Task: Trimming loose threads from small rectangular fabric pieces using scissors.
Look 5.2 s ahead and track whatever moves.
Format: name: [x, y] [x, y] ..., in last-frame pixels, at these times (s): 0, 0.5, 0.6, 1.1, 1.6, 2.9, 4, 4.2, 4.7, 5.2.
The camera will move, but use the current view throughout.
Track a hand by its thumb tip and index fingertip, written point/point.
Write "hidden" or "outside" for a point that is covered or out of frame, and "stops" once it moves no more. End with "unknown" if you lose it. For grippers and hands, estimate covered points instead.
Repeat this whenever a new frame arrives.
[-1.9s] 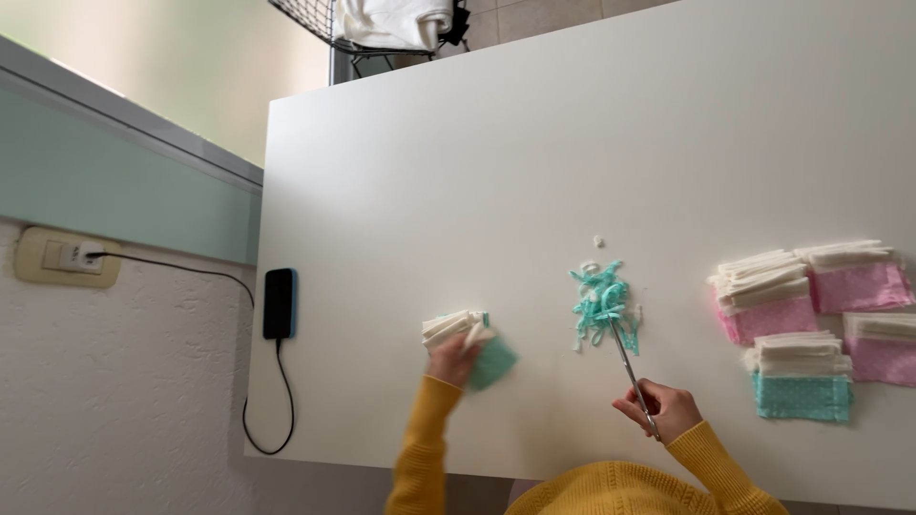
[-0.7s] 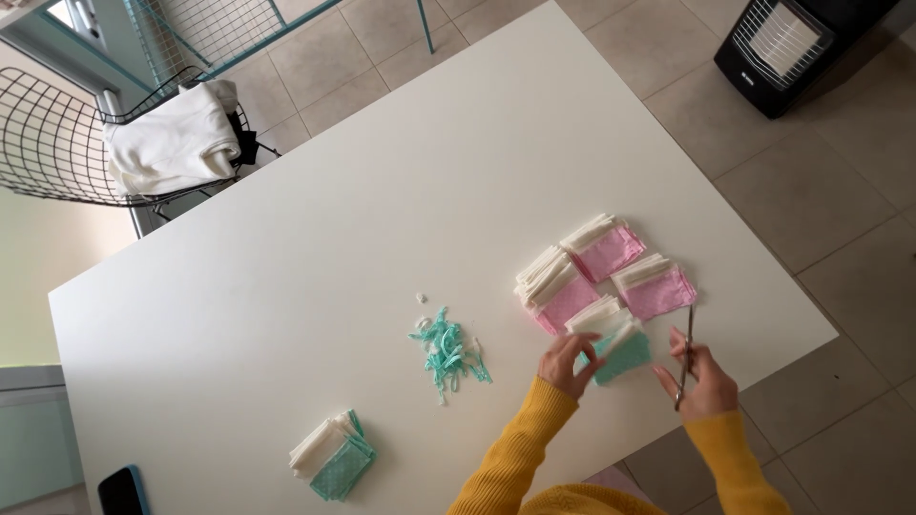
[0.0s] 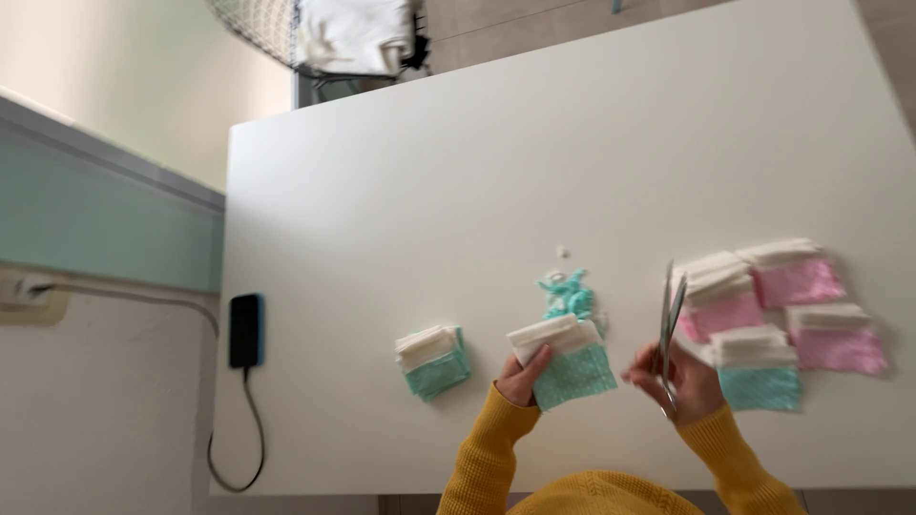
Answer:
metal scissors: [667, 338] [600, 403] [600, 405] [603, 402] [607, 406] [599, 382] [599, 308] [611, 398] [609, 407] [611, 409]
teal and white fabric piece: [564, 362] [528, 349] [527, 349] [531, 350] [537, 354] [551, 367] [549, 379] [528, 361] [540, 361] [539, 361]
left hand: [544, 350]/[559, 337] [504, 335]/[519, 328] [504, 335]/[519, 328] [506, 337]/[522, 329] [512, 340]/[530, 331] [530, 351]/[549, 342] [520, 375]/[540, 359] [497, 354]/[516, 341] [506, 347]/[526, 339] [506, 346]/[525, 342]
right hand: [632, 377]/[641, 365] [587, 445]/[596, 427] [586, 447]/[595, 428] [589, 441]/[602, 429] [596, 449]/[606, 435] [582, 416]/[594, 406] [579, 357]/[574, 325] [606, 441]/[596, 408] [593, 451]/[597, 424] [598, 450]/[603, 428]

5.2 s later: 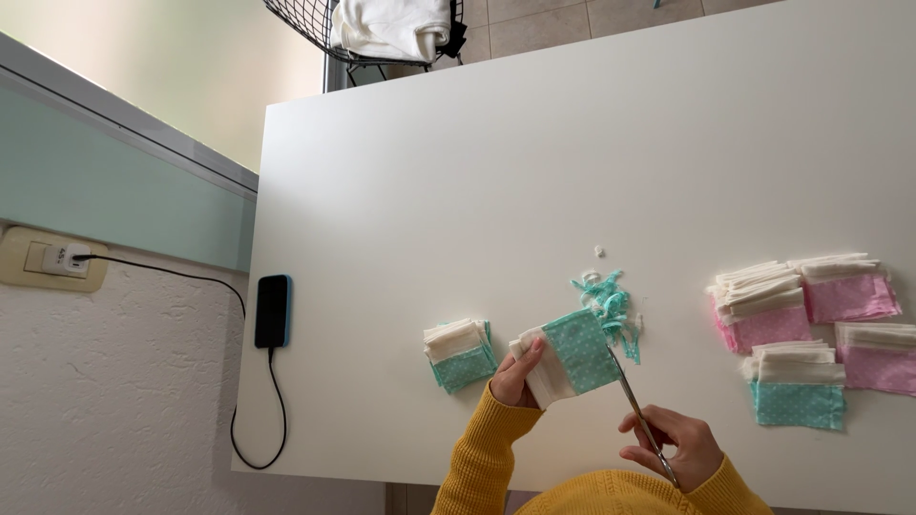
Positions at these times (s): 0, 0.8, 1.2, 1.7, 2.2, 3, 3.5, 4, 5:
metal scissors: [637, 411] [638, 407] [635, 402] [640, 401] [639, 386] [672, 408] [782, 477] [799, 385] [668, 432]
teal and white fabric piece: [567, 358] [573, 366] [574, 367] [589, 377] [597, 370] [462, 364] stops
teal and white fabric piece: [797, 389] [797, 389] [797, 389] [797, 389] [797, 389] [797, 389] [797, 389] [750, 394] [584, 383]
left hand: [535, 340]/[553, 337] [538, 349]/[560, 344] [540, 348]/[562, 345] [556, 359]/[577, 355] [568, 352]/[585, 348] [511, 305]/[514, 296] [710, 350]/[708, 341] [701, 375]/[693, 367] [557, 366]/[568, 355]
right hand: [622, 451]/[628, 430] [622, 449]/[633, 430] [617, 441]/[634, 430] [623, 440]/[632, 421] [620, 421]/[635, 417] [644, 427]/[652, 424] [734, 481]/[742, 479] [734, 398]/[763, 393] [662, 484]/[658, 438]

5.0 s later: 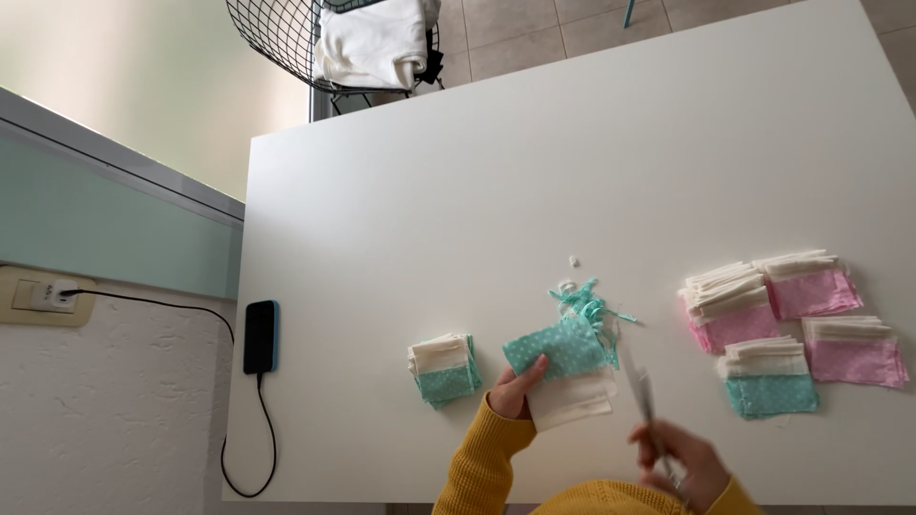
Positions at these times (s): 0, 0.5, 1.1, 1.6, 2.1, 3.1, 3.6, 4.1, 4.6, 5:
metal scissors: [651, 422] [632, 430] [629, 426] [623, 424] [618, 419] [617, 416] [613, 403] [624, 348] [639, 336] [614, 431]
teal and white fabric piece: [563, 372] [561, 368] [554, 368] [554, 369] [553, 376] [560, 382] [560, 380] [562, 405] [549, 362] [537, 348]
left hand: [541, 360]/[552, 350] [538, 357]/[550, 345] [529, 361]/[537, 354] [531, 360]/[539, 353] [531, 369]/[543, 355] [541, 370]/[557, 361] [544, 370]/[559, 361] [557, 391]/[571, 397] [530, 381]/[547, 359] [517, 346]/[529, 344]
right hand: [646, 472]/[643, 429] [613, 473]/[620, 447] [612, 466]/[626, 449] [608, 467]/[618, 449] [600, 462]/[609, 439] [601, 458]/[610, 443] [593, 440]/[606, 435] [596, 392]/[604, 373] [590, 367]/[612, 359] [598, 473]/[602, 441]

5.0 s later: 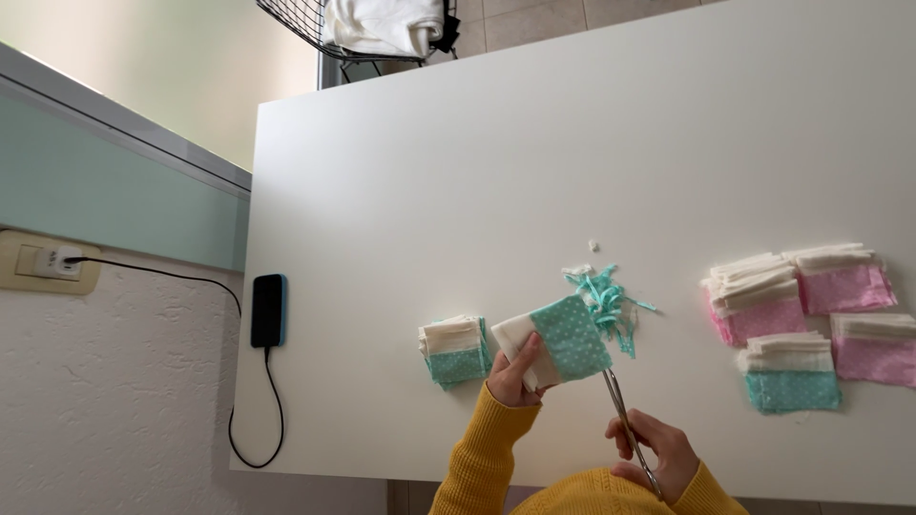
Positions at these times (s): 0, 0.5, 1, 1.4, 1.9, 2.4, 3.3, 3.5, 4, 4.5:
metal scissors: [627, 426] [630, 418] [631, 421] [630, 413] [629, 408] [628, 403] [646, 385] [656, 386] [704, 409] [791, 452]
teal and white fabric piece: [554, 345] [556, 351] [561, 353] [560, 354] [570, 363] [572, 364] [561, 381] [472, 362] [465, 360] [465, 360]
left hand: [530, 340]/[542, 338] [533, 343]/[544, 350] [535, 347]/[547, 355] [535, 347]/[547, 354] [543, 355]/[555, 361] [547, 357]/[560, 359] [549, 374]/[558, 372] [482, 356]/[476, 352] [583, 358]/[582, 317] [673, 347]/[697, 324]
right hand: [611, 469]/[614, 436] [610, 457]/[623, 437] [612, 462]/[624, 444] [614, 455]/[629, 446] [610, 450]/[624, 434] [607, 441]/[624, 433] [623, 413]/[636, 415] [632, 409]/[643, 413] [673, 421]/[682, 425] [754, 459]/[759, 463]

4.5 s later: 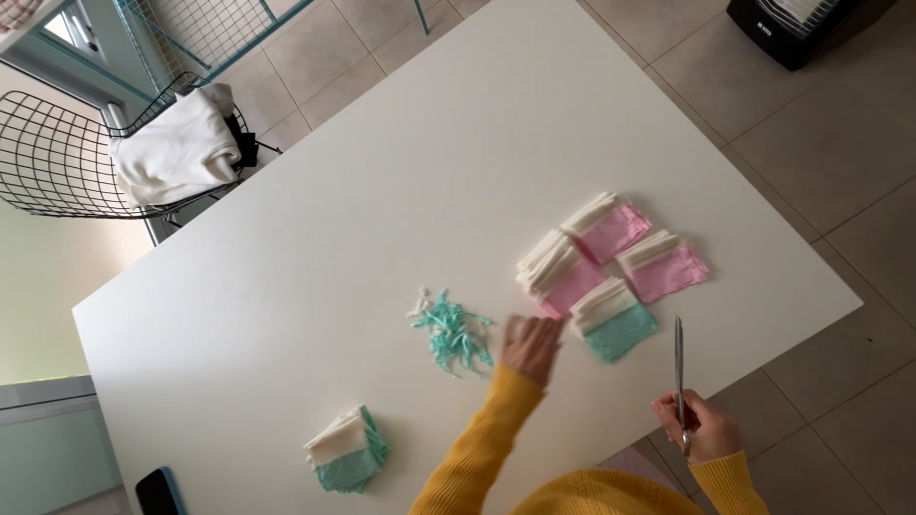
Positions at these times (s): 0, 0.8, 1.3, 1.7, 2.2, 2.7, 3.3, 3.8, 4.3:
metal scissors: [680, 386] [695, 347] [594, 317] [480, 460] [539, 344] [554, 382] [538, 436] [539, 432] [534, 427]
teal and white fabric piece: [615, 322] [618, 336] [560, 384] [482, 405] [491, 454] [429, 432] [441, 416] [438, 416] [459, 414]
left hand: [553, 342]/[558, 315] [599, 358]/[596, 355] [529, 390]/[505, 355] [486, 419]/[504, 403] [477, 438]/[490, 407] [439, 431]/[445, 395] [451, 428]/[454, 411] [451, 429]/[450, 414] [464, 432]/[467, 432]
right hand: [657, 408]/[664, 408] [648, 360]/[685, 349] [574, 368]/[590, 352] [487, 456]/[487, 442] [524, 409]/[536, 384] [551, 422]/[548, 400] [536, 491]/[539, 456] [536, 480]/[551, 460] [529, 474]/[537, 452]

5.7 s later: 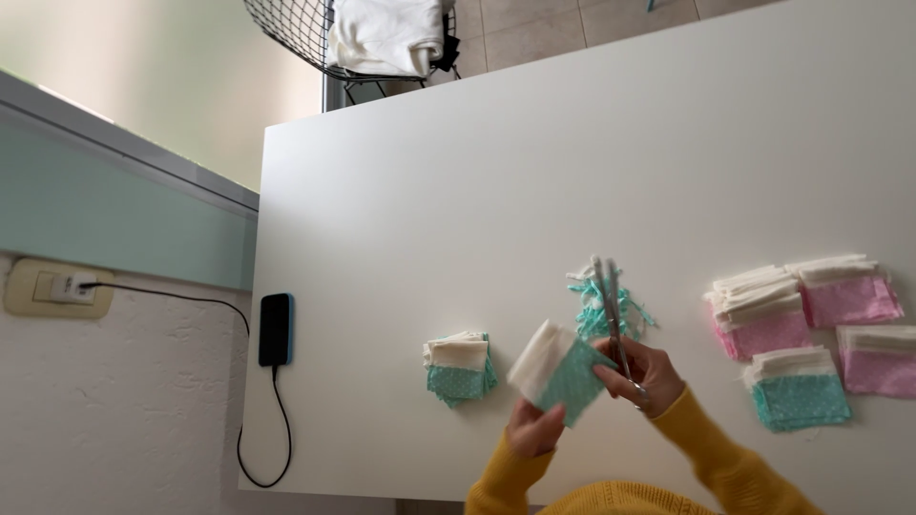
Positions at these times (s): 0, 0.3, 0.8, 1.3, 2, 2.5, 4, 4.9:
metal scissors: [615, 326] [585, 335] [647, 355] [629, 431] [629, 427] [628, 425] [631, 393] [690, 425]
teal and white fabric piece: [560, 372] [560, 387] [566, 370] [553, 363] [556, 365] [561, 372] [591, 366] [441, 361]
left hand: [550, 402]/[555, 365] [539, 400]/[562, 384] [554, 375]/[563, 355] [544, 371]/[549, 350] [546, 374]/[555, 354] [550, 383]/[557, 359] [580, 369]/[589, 354] [599, 345]/[604, 338]
right hand: [604, 372]/[598, 353] [591, 372]/[581, 356] [649, 382]/[626, 369] [613, 474]/[615, 442] [615, 468]/[628, 451] [615, 472]/[621, 448] [609, 423]/[624, 426] [657, 439]/[662, 439]

